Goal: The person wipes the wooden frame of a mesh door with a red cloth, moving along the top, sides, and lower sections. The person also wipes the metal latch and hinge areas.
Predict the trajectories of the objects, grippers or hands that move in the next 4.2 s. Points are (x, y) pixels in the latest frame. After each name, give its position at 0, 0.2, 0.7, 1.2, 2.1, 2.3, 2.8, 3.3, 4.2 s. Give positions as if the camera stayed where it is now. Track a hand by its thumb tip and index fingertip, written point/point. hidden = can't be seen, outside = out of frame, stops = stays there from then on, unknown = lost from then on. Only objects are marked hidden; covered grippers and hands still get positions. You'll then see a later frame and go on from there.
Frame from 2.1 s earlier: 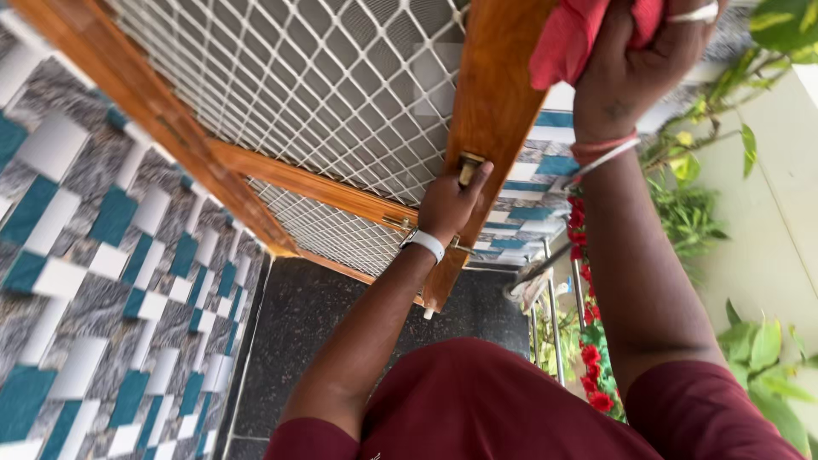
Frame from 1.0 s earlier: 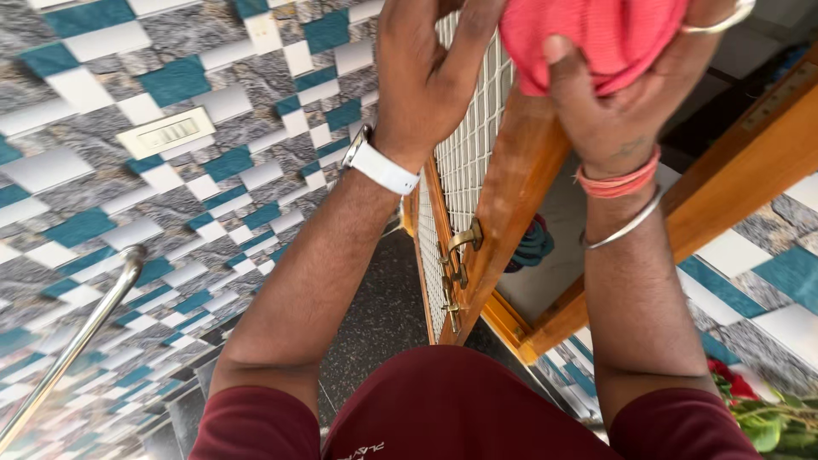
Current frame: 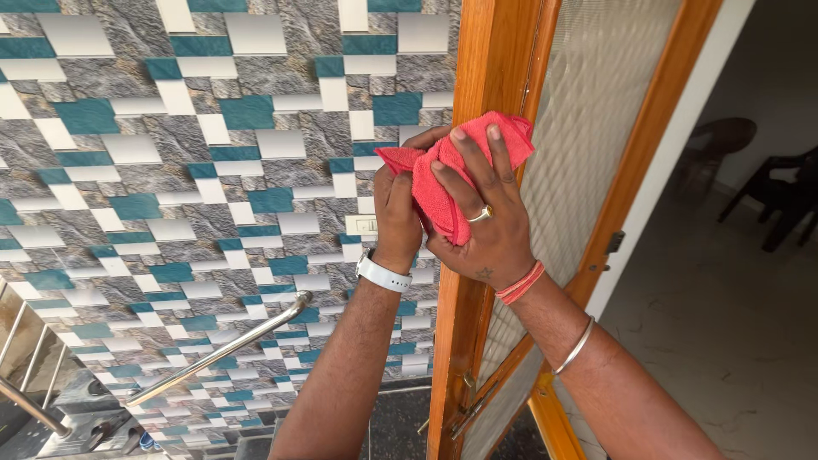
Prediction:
red cloth: (458, 169) (421, 168) (373, 201) (374, 209) (378, 196) (377, 200) (373, 129) (368, 133) (353, 48)
wooden-framed mesh door: (556, 217) (524, 193) (463, 182) (443, 181) (463, 171) (463, 167) (434, 163) (420, 145) (410, 146)
left hand: (413, 167)/(445, 134) (383, 162)/(408, 129) (336, 153)/(343, 137) (334, 149)/(337, 149) (330, 130)/(336, 139) (329, 129)/(336, 139) (331, 124)/(339, 132) stops
right hand: (431, 216)/(436, 165) (409, 215)/(401, 167) (370, 246)/(350, 215) (379, 236)/(365, 224) (382, 215)/(368, 209) (382, 219)/(368, 214) (368, 153)/(358, 128) (366, 149)/(355, 134) (358, 66)/(352, 40)

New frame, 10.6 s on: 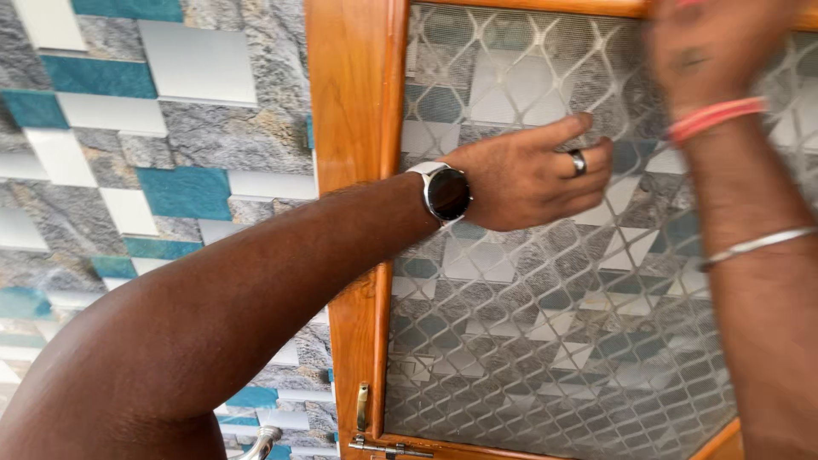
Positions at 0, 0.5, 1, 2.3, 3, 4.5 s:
red cloth: hidden hidden (736, 3) outside outside hidden
left hand: (558, 190)/(588, 172) (528, 161)/(570, 111) (544, 73)/outside (511, 40)/outside (512, 29)/outside outside

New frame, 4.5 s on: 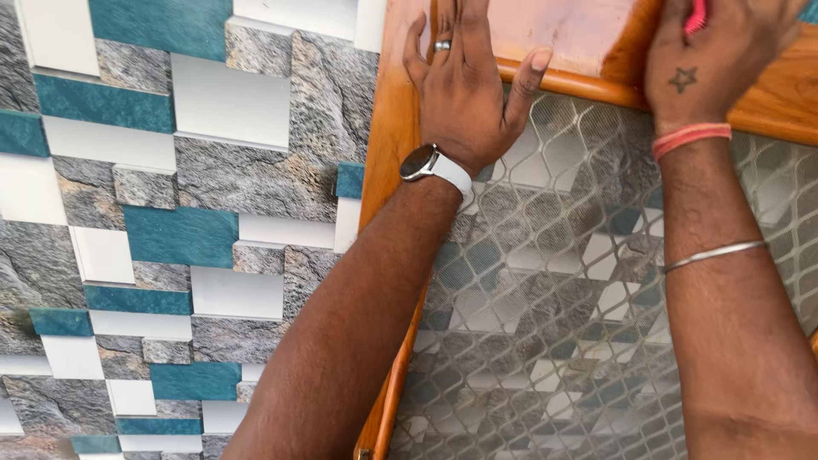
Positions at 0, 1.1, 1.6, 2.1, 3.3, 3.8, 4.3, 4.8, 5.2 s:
red cloth: hidden (535, 42) (553, 42) (411, 19) (488, 104) (431, 191) (420, 232) (407, 206) (385, 353)
left hand: (545, 53)/outside (575, 136)/(603, 30) (570, 98)/(565, 39) (421, 8)/outside (489, 129)/(507, 86) (431, 228)/(444, 187) (436, 266)/(439, 231) (410, 241)/(416, 203) (408, 372)/(398, 348)

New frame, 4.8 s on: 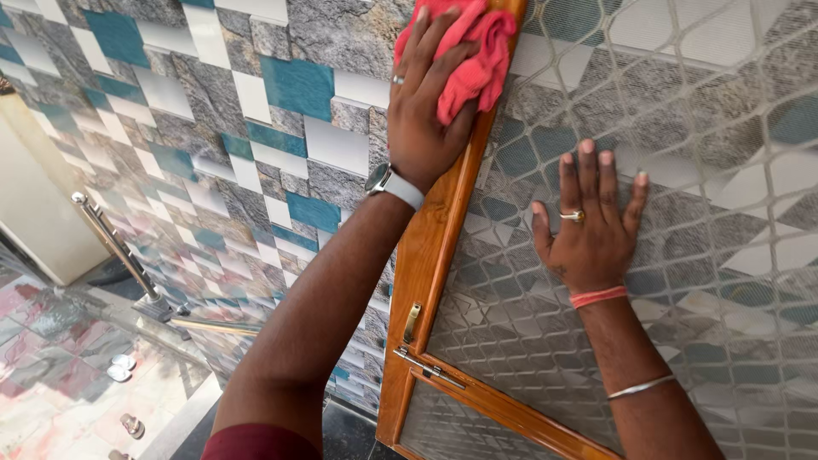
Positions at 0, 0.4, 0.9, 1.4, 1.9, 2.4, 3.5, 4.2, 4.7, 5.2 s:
red cloth: (463, 54) (431, 214) (467, 122) (432, 210) (446, 203) (436, 169) (452, 206) (455, 209) (420, 282) (435, 242)
left hand: (464, 99)/(470, 49) (451, 240)/(441, 212) (488, 140)/(460, 94) (450, 238)/(436, 200) (464, 234)/(448, 197) (450, 183)/(434, 143) (462, 229)/(449, 189) (465, 231)/(460, 194) (434, 305)/(425, 269) (448, 271)/(438, 231)
right hand: (540, 204)/(567, 156) (543, 206)/(565, 159) (543, 208)/(563, 163) (548, 212)/(561, 165) (547, 216)/(560, 169) (550, 214)/(559, 168) (555, 224)/(563, 177) stops

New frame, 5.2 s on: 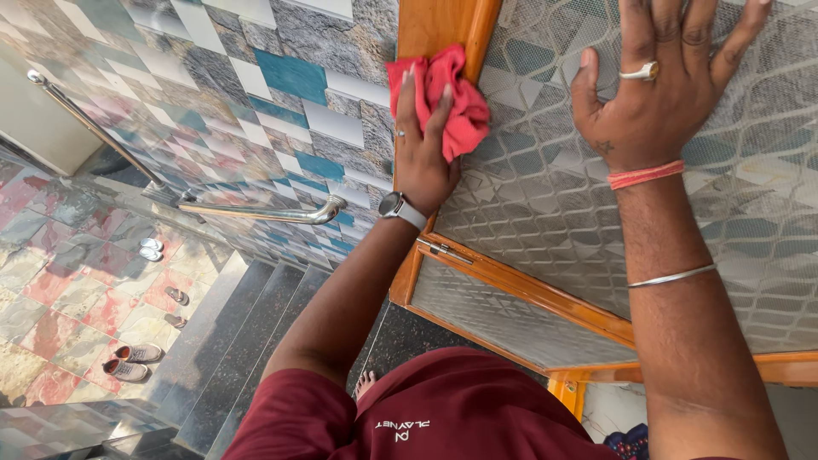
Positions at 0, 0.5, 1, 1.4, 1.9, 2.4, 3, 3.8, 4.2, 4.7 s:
red cloth: (441, 102) (432, 88) (435, 119) (456, 11) (441, 91) outside (500, 153) (795, 330) outside outside
left hand: (457, 139)/(445, 86) (463, 125)/(438, 68) (443, 155)/(450, 104) (469, 67)/outside (454, 128)/(470, 79) outside (494, 194)/(517, 151) (754, 377)/outside outside outside
right hand: (607, 65)/outside (595, 62)/outside (592, 74)/(611, 8) (588, 73)/(609, 10) (577, 99)/(593, 45) (552, 137)/(566, 88) (556, 257)/(583, 209) (797, 365)/(770, 296) outside outside

